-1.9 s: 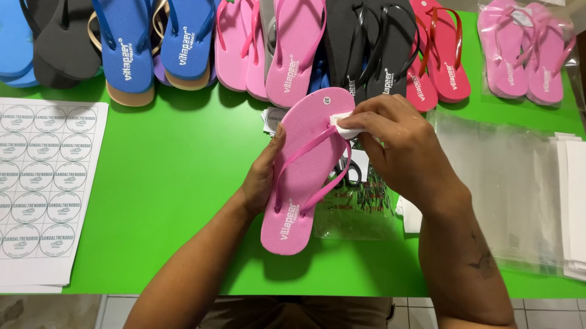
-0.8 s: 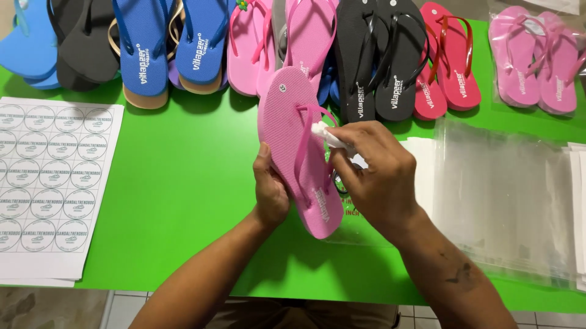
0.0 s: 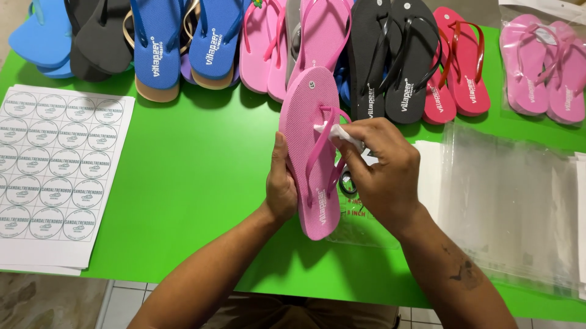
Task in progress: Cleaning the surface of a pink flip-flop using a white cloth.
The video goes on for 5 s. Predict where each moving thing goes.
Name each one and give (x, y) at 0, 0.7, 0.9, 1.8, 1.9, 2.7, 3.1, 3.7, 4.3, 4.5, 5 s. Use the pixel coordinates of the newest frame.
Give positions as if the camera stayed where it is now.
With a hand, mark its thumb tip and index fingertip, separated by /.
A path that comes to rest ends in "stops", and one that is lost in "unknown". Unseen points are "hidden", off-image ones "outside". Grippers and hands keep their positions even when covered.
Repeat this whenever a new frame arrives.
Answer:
pink flip-flop: (313, 153) (305, 145) (305, 142) (303, 140) (304, 140) (295, 136) (309, 147) stops
white cloth: (341, 135) (317, 163) (317, 155) (343, 133) (329, 145) (314, 147) (334, 132) (322, 144) (334, 136) (321, 152) (344, 136)
left hand: (281, 136)/(318, 117) (260, 124)/(304, 110) (265, 125)/(302, 111) (333, 156)/(325, 134) (331, 158)/(322, 133) (304, 153)/(300, 131) (319, 166)/(315, 141) (319, 165)/(318, 139) (315, 165)/(313, 141) (309, 162)/(310, 137) (318, 165)/(321, 142)
right hand: (340, 136)/(336, 130) (324, 166)/(317, 162) (321, 160)/(313, 153) (342, 142)/(343, 129) (328, 151)/(329, 139) (321, 148)/(316, 145) (338, 134)/(332, 131) (332, 141)/(321, 139) (341, 136)/(331, 134) (331, 149)/(320, 151) (356, 138)/(346, 136)

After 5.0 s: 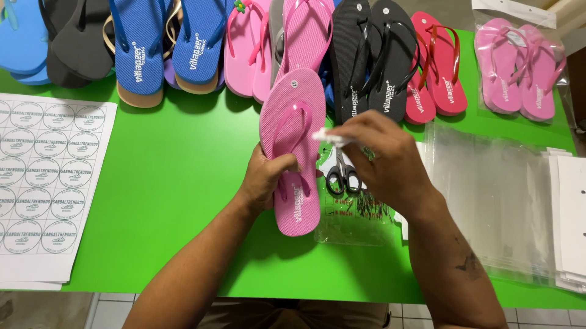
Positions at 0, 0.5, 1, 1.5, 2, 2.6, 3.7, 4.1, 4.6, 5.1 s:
pink flip-flop: (294, 150) (297, 153) (289, 145) (293, 146) (285, 141) (283, 146) (271, 131) (277, 132) (254, 122) (263, 124)
white cloth: (329, 138) (318, 142) (331, 156) (299, 155) (291, 176) (323, 169) (289, 219) (298, 184) (292, 197) (287, 211)
left hand: (304, 167)/(307, 144) (303, 171)/(304, 149) (296, 138)/(300, 126) (264, 128)/(294, 125) (256, 117)/(283, 105) (245, 118)/(290, 113) (230, 112)/(278, 108) (260, 118)/(292, 123) (230, 108)/(266, 103) (244, 115)/(273, 112)
right hand: (340, 140)/(331, 138) (323, 140)/(314, 141) (339, 164)/(325, 150) (302, 158)/(296, 154) (296, 181)/(287, 175) (328, 171)/(326, 161) (297, 216)/(283, 217) (308, 183)/(297, 180) (299, 197)/(287, 195) (294, 212)/(284, 209)

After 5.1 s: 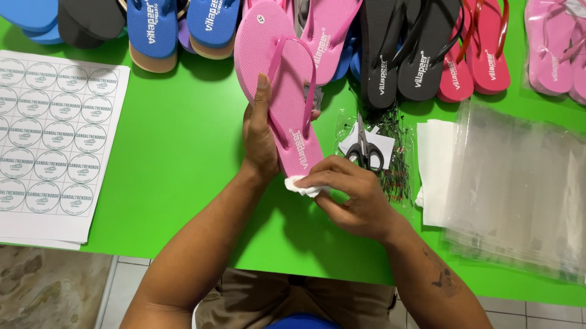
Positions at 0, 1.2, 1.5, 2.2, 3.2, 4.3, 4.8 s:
pink flip-flop: (282, 92) (316, 184) (319, 192) (314, 179) (302, 132) (255, 90) (321, 102)
white cloth: (303, 186) (394, 117) (395, 130) (401, 118) (335, 153) (344, 147) (426, 116)
left hand: (262, 80)/(293, 79) (328, 151)/(335, 154) (333, 158)/(338, 162) (327, 146)/(336, 146) (291, 96)/(288, 100) (212, 84)/(203, 72) (223, 52)/(293, 70)
right hand: (311, 188)/(300, 184) (394, 120)/(394, 107) (394, 128)/(389, 118) (397, 123)/(395, 112) (325, 158)/(332, 144) (335, 152)/(340, 143) (416, 116)/(425, 109)

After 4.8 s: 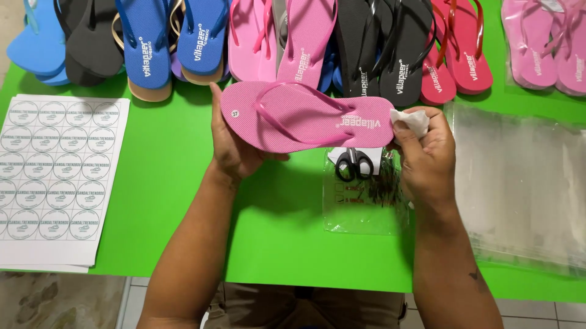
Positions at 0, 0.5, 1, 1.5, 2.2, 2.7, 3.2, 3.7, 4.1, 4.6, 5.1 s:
pink flip-flop: (305, 117) (298, 196) (300, 224) (296, 215) (305, 189) (301, 174) (284, 148) (249, 130) (233, 120) (328, 100) (308, 190)
white cloth: (409, 122) (380, 137) (351, 146) (357, 142) (368, 128) (342, 145) (333, 157) (327, 164) (301, 187) (410, 126) (367, 153)
left hand: (208, 80)/(276, 90) (316, 160)/(325, 176) (341, 185)/(349, 188) (336, 175)/(344, 180) (326, 140)/(331, 145) (304, 117)/(308, 122) (260, 96)/(263, 101) (194, 95)/(205, 100) (177, 99)/(187, 104) (191, 99)/(268, 96) (313, 159)/(335, 153)
right hand: (399, 121)/(408, 115) (369, 142)/(370, 133) (352, 144)/(346, 149) (357, 142)/(349, 137) (361, 129)/(364, 120) (334, 146)/(339, 136) (328, 161)/(328, 151) (322, 166)/(325, 158) (301, 193)/(298, 185) (412, 120)/(409, 118) (364, 150)/(363, 153)

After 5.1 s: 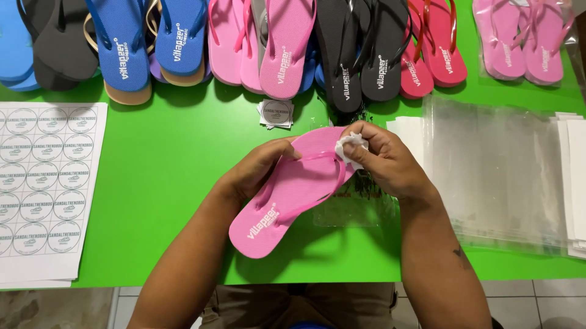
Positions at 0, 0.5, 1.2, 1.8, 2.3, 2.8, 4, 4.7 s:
pink flip-flop: (295, 187) (307, 169) (310, 185) (310, 182) (306, 178) (290, 170) (217, 181) (220, 171)
white cloth: (351, 148) (364, 145) (351, 131) (357, 137) (334, 168) (346, 159) hidden hidden
left hand: (298, 157)/(320, 150) (303, 139)/(309, 125) (321, 151)/(316, 157) (321, 142)/(312, 158) (310, 131)/(303, 153) (288, 120)/(283, 141) (221, 178)/(217, 110) (214, 157)/(218, 110)
right hand: (348, 145)/(347, 148) (367, 123)/(357, 116) (352, 126)/(359, 113) (357, 126)/(356, 122) (331, 144)/(321, 160) (356, 123)/(345, 171) (333, 132)/(335, 175) (328, 135)/(332, 178)

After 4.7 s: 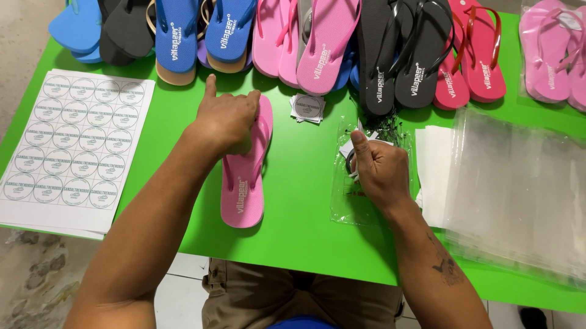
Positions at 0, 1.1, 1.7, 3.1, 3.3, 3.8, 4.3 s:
white cloth: hidden (374, 156) (375, 180) (380, 143) (397, 128) (388, 134) (397, 131)
pink flip-flop: (328, 39) (355, 43) (333, 124) (344, 184) (353, 169) (347, 162) (352, 162)
left hand: (242, 141)/(252, 97) (333, 90)/(325, 87) (331, 91)/(327, 87) (365, 176)/(370, 151) (370, 164)/(376, 128) (374, 143)/(377, 115) (372, 145)/(381, 115)
right hand: (356, 130)/(353, 173) (380, 119)/(368, 141) (338, 158)/(339, 161) (372, 145)/(379, 130) (383, 127)/(395, 115) (385, 127)/(386, 127) (397, 124)/(396, 128)

